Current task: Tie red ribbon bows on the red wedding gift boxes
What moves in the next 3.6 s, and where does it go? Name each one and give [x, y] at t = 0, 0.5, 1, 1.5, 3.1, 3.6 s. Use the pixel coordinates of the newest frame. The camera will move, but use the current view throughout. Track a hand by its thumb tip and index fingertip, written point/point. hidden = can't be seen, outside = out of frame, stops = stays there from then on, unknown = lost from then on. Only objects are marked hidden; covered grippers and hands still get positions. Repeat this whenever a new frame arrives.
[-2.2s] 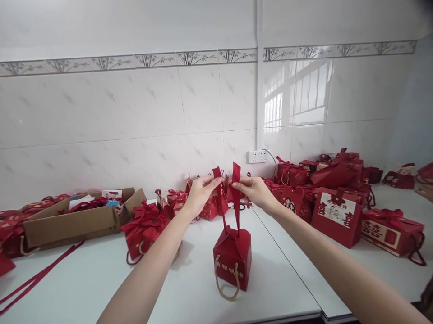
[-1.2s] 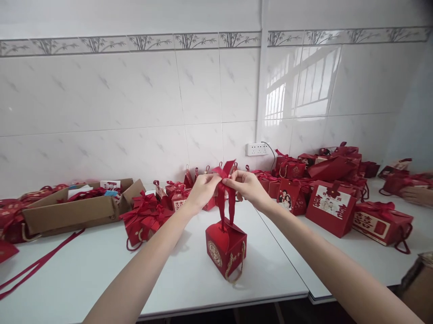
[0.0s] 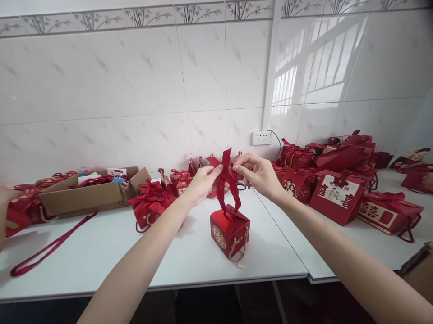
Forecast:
left hand: [227, 164]/[226, 174] [222, 163]/[228, 168] [231, 168]/[236, 174] [229, 173]/[233, 178] unknown
right hand: [233, 166]/[235, 168] [230, 177]/[228, 179] [226, 186]/[230, 182] [228, 182]/[225, 185] [238, 205]/[246, 214] [244, 217]/[254, 226]

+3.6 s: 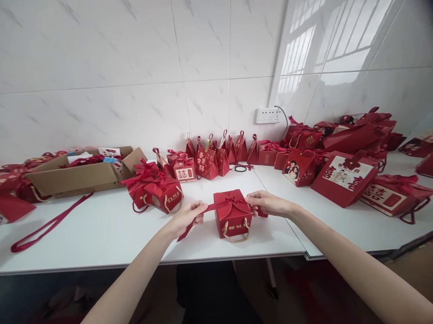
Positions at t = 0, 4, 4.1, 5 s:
left hand: [210, 204]/[200, 213] [216, 200]/[217, 219] [220, 203]/[219, 222] [220, 201]/[210, 211]

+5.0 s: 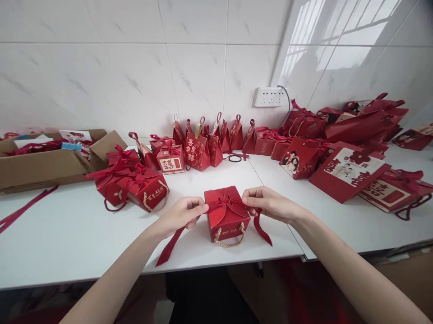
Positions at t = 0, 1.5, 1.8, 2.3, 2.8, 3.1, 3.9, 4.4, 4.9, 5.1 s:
red gift box with ribbon and gold rope handles: [227, 215] [223, 232] [223, 233] [222, 232] [224, 232] [224, 232] [227, 232] stops
left hand: [210, 204]/[198, 214] [205, 210]/[200, 215] [217, 209]/[206, 213] [222, 195]/[220, 197] [212, 202]/[215, 203] [213, 209]/[217, 204] [223, 207]/[217, 207] [221, 206]/[216, 207] stops
right hand: [241, 200]/[251, 208] [222, 203]/[219, 197] [221, 205]/[215, 205] [219, 210]/[215, 215] [220, 206]/[217, 207] [222, 205]/[218, 206] [227, 202]/[226, 207] [230, 204]/[229, 204] [231, 214]/[228, 215] [235, 212]/[231, 214]

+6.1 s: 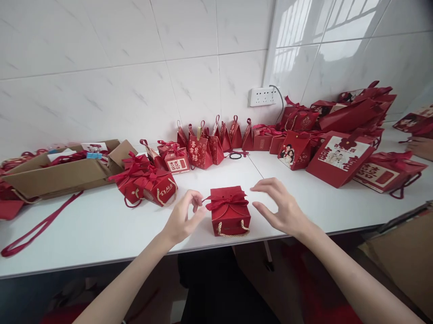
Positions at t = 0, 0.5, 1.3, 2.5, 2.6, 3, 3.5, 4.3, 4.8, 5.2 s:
red gift box with ribbon and gold rope handles: [229, 212] [229, 213] [231, 213] [206, 260] [201, 273] [224, 244] [220, 225] [221, 174] stops
left hand: [204, 204]/[204, 208] [215, 199]/[207, 211] [214, 205]/[210, 215] [223, 162]/[221, 161] [220, 169]/[218, 170] [220, 150]/[222, 154] [217, 159]/[219, 163] [219, 175]/[212, 162] [218, 172]/[211, 164] [222, 173]/[209, 164]
right hand: [256, 197]/[252, 196] [239, 197]/[253, 208] [249, 196]/[259, 207] [233, 239]/[233, 209] [222, 253]/[218, 218] [248, 221]/[231, 208] [231, 244]/[245, 197] [230, 181]/[233, 163] [232, 173]/[226, 170] [230, 175]/[230, 182]

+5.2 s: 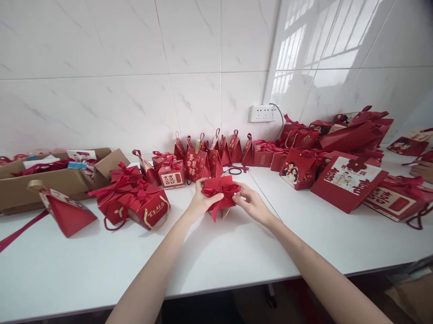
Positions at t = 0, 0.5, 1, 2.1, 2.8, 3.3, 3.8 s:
red gift box with ribbon and gold rope handles: [219, 195] [219, 195] [225, 193] [226, 195] [235, 200] outside outside
left hand: [223, 193]/[208, 181] [223, 191]/[209, 180] [216, 187]/[211, 185] [211, 184]/[211, 191] [206, 184]/[207, 193] unknown
right hand: [232, 195]/[231, 204] [238, 191]/[238, 191] [242, 183]/[243, 189] [240, 191]/[236, 178] [247, 221]/[255, 177] unknown

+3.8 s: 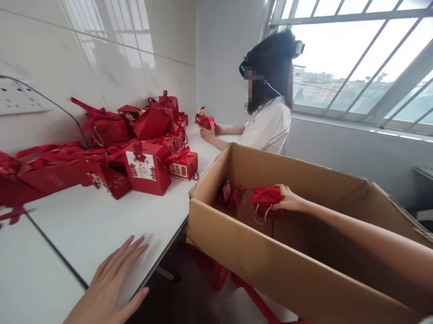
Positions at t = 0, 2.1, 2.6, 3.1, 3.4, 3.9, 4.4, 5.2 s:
left hand: [140, 282]/[147, 246] outside unknown

